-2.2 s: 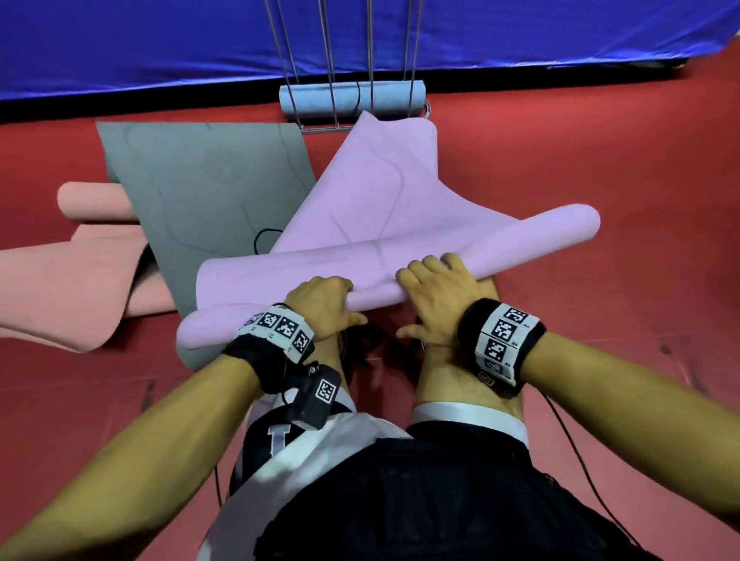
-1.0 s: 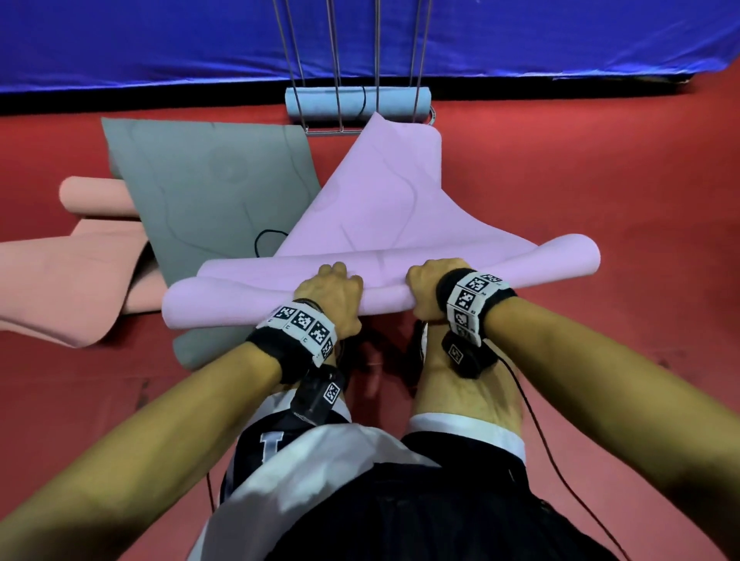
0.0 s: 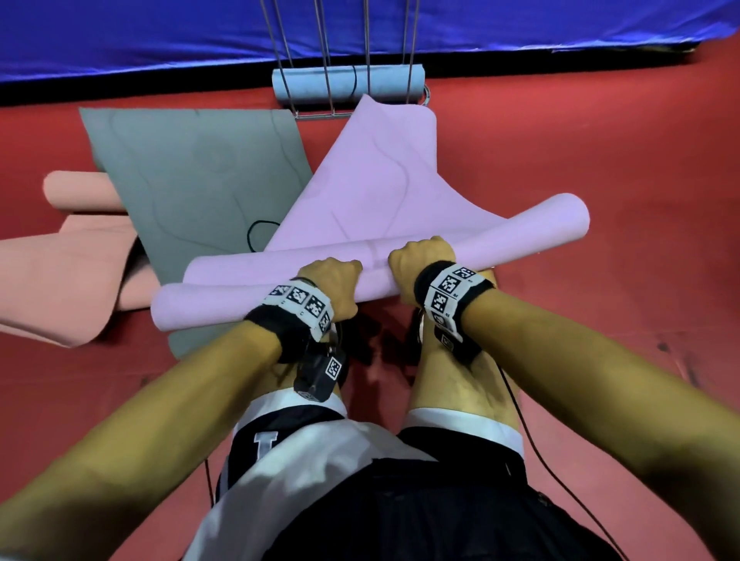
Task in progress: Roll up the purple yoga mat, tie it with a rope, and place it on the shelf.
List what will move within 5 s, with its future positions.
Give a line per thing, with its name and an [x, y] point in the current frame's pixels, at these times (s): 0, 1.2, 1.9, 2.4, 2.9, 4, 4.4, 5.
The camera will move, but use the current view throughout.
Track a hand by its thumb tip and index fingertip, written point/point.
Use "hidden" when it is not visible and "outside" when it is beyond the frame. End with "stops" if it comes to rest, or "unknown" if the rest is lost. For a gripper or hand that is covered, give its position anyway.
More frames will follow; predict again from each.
purple yoga mat: [375, 264] [371, 156] [378, 296] [384, 294] [385, 285] [370, 275] [376, 268] [372, 259]
left hand: [342, 301]/[350, 279] [316, 191]/[327, 180] [338, 354]/[346, 331] [347, 332]/[360, 303] [353, 345]/[362, 316] [354, 322]/[360, 283] [347, 294]/[360, 261] [354, 291]/[357, 258]
right hand: [405, 281]/[400, 267] [427, 173]/[419, 147] [426, 335]/[418, 314] [428, 341]/[426, 317] [420, 316]/[414, 288] [395, 298]/[384, 276] [407, 302]/[395, 283] [391, 279]/[387, 257]

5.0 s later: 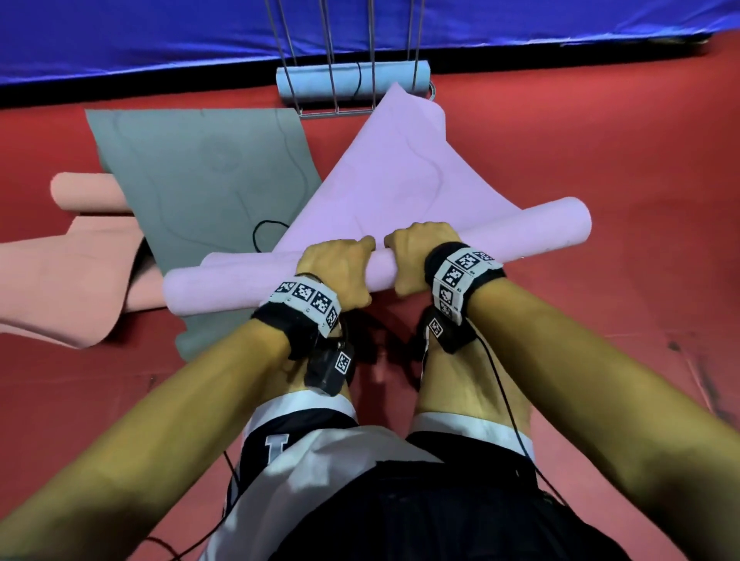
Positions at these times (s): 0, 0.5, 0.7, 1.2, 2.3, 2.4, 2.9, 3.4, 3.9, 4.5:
purple yoga mat: [380, 261] [378, 180] [376, 124] [392, 306] [392, 282] [395, 282] [391, 275] [382, 264] [383, 257] [384, 234]
left hand: [362, 294]/[365, 261] [343, 214]/[344, 168] [344, 173]/[347, 103] [361, 369]/[371, 329] [376, 339]/[377, 277] [373, 334]/[377, 277] [364, 319]/[377, 288] [357, 305]/[362, 244] [347, 294]/[362, 260] [344, 264]/[361, 216]
right hand: [400, 282]/[395, 260] [425, 212]/[406, 154] [426, 143]/[408, 93] [439, 358]/[412, 314] [413, 328]/[414, 289] [411, 329]/[411, 288] [412, 308]/[414, 268] [409, 296]/[415, 262] [401, 297]/[404, 245] [407, 266]/[405, 226]

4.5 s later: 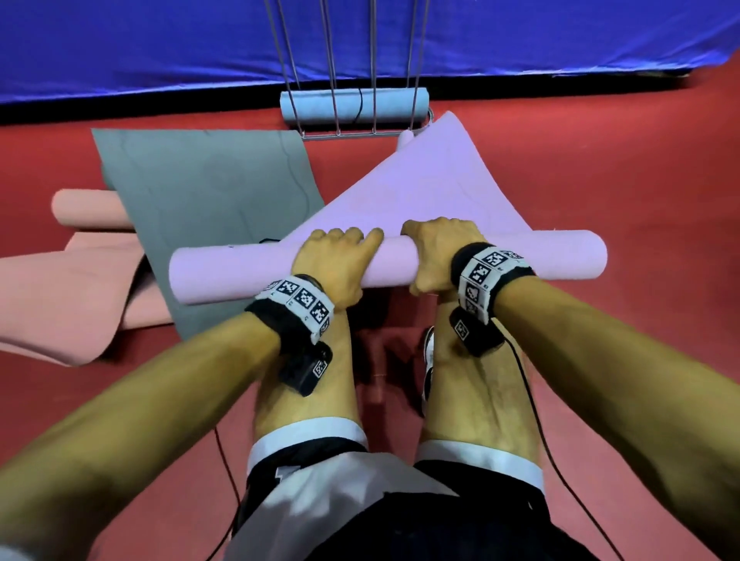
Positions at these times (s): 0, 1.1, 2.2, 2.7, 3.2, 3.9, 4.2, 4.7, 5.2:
purple yoga mat: [391, 258] [398, 323] [403, 296] [405, 281] [404, 274] [409, 191] [440, 218] [430, 318] [433, 317]
left hand: [351, 287]/[369, 239] [365, 360]/[375, 328] [377, 344]/[385, 288] [376, 322]/[385, 272] [377, 315]/[386, 247] [381, 237]/[384, 167] [402, 271]/[413, 201] [404, 359]/[405, 321] [412, 353]/[412, 323]
right hand: [414, 290]/[411, 249] [432, 368]/[426, 317] [435, 336]/[431, 288] [422, 329]/[416, 263] [430, 307]/[419, 258] [452, 227]/[438, 146] [481, 264]/[479, 191] [480, 362]/[470, 318] [454, 371]/[448, 291]

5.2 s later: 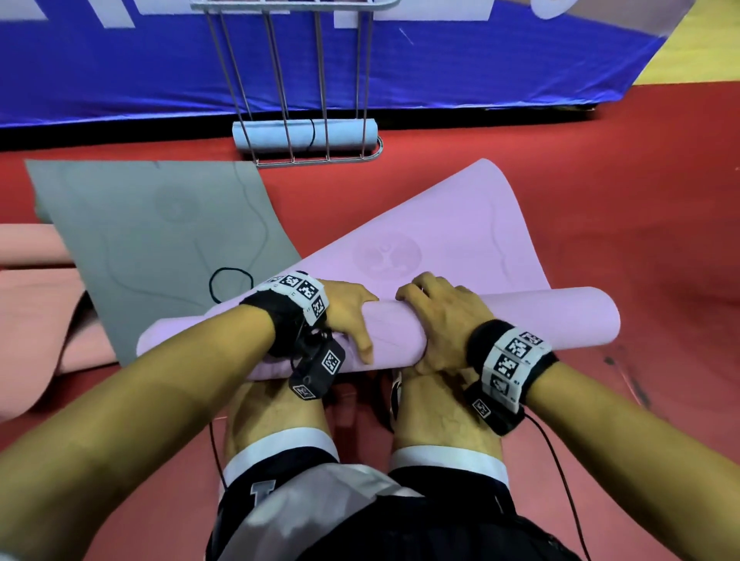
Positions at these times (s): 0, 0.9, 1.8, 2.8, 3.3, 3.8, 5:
purple yoga mat: [391, 327] [384, 303] [382, 282] outside [369, 188] [371, 334] [376, 320]
left hand: [372, 363]/[372, 335] [350, 344]/[362, 289] [356, 316]/[364, 258] [331, 13]/outside [328, 229]/[345, 153] [334, 373]/[352, 318] [361, 372]/[361, 286]
right hand: [413, 377]/[402, 302] [390, 345]/[392, 284] [394, 314]/[385, 260] [466, 61]/outside [401, 232]/[412, 156] [412, 378]/[399, 308] [381, 361]/[393, 292]

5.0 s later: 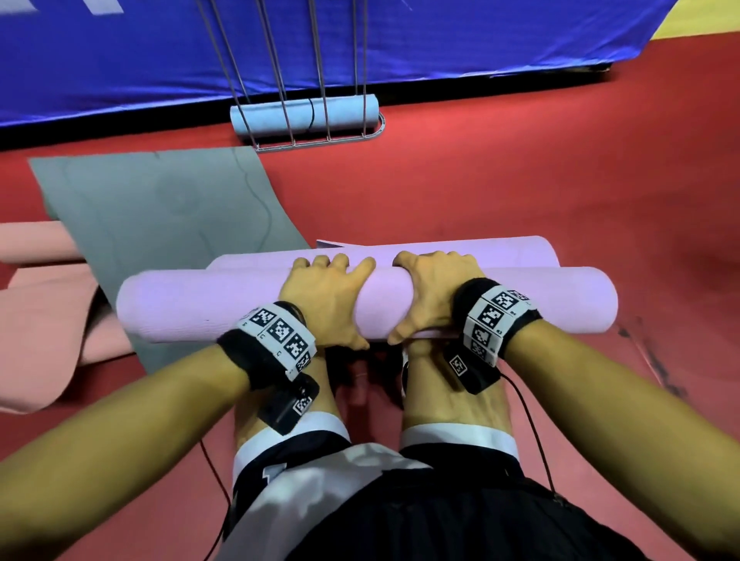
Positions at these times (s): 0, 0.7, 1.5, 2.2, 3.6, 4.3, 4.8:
purple yoga mat: [382, 301] [380, 275] [356, 184] [378, 302] [377, 270] [374, 255] [370, 118]
left hand: [368, 353]/[365, 267] [374, 318]/[359, 247] [332, 238]/[320, 154] [354, 334]/[357, 290] [362, 308]/[363, 239] [346, 293]/[359, 218] [336, 179]/[347, 64]
right hand: [387, 341]/[398, 272] [396, 313]/[401, 257] [409, 223]/[387, 141] [418, 342]/[407, 275] [396, 321]/[397, 233] [393, 295]/[390, 219] [411, 184]/[409, 65]

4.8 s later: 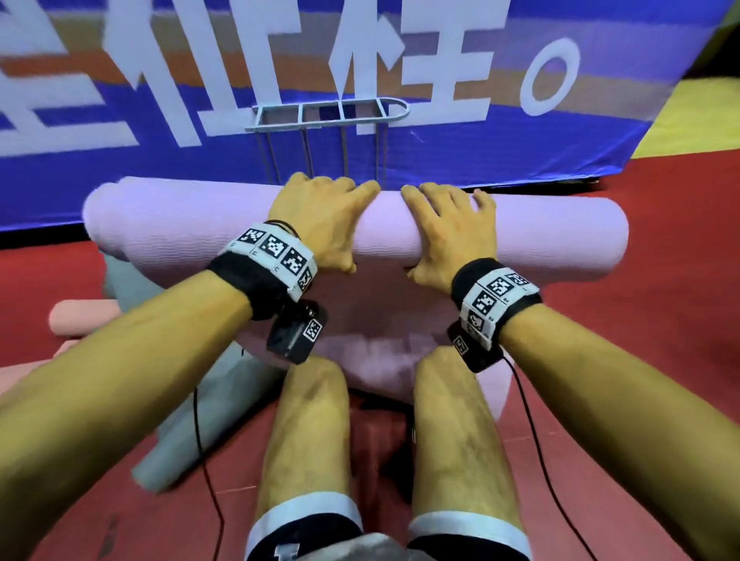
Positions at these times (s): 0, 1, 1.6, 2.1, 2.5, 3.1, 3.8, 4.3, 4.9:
purple yoga mat: [382, 231] [381, 376] [383, 365] [386, 356] [383, 345] [381, 302] [388, 374] [388, 366] [392, 354]
left hand: [354, 275]/[365, 197] [351, 404]/[371, 357] [362, 415]/[380, 335] [359, 396]/[381, 319] [370, 383]/[378, 312] [358, 341]/[368, 267] [359, 408]/[382, 350] [364, 388]/[383, 354] [387, 399]/[385, 317]
right hand: [414, 279]/[411, 197] [405, 419]/[402, 346] [402, 407]/[407, 347] [394, 394]/[399, 329] [410, 383]/[403, 314] [408, 342]/[402, 268] [425, 423]/[414, 341] [413, 420]/[404, 327] [414, 389]/[401, 331]

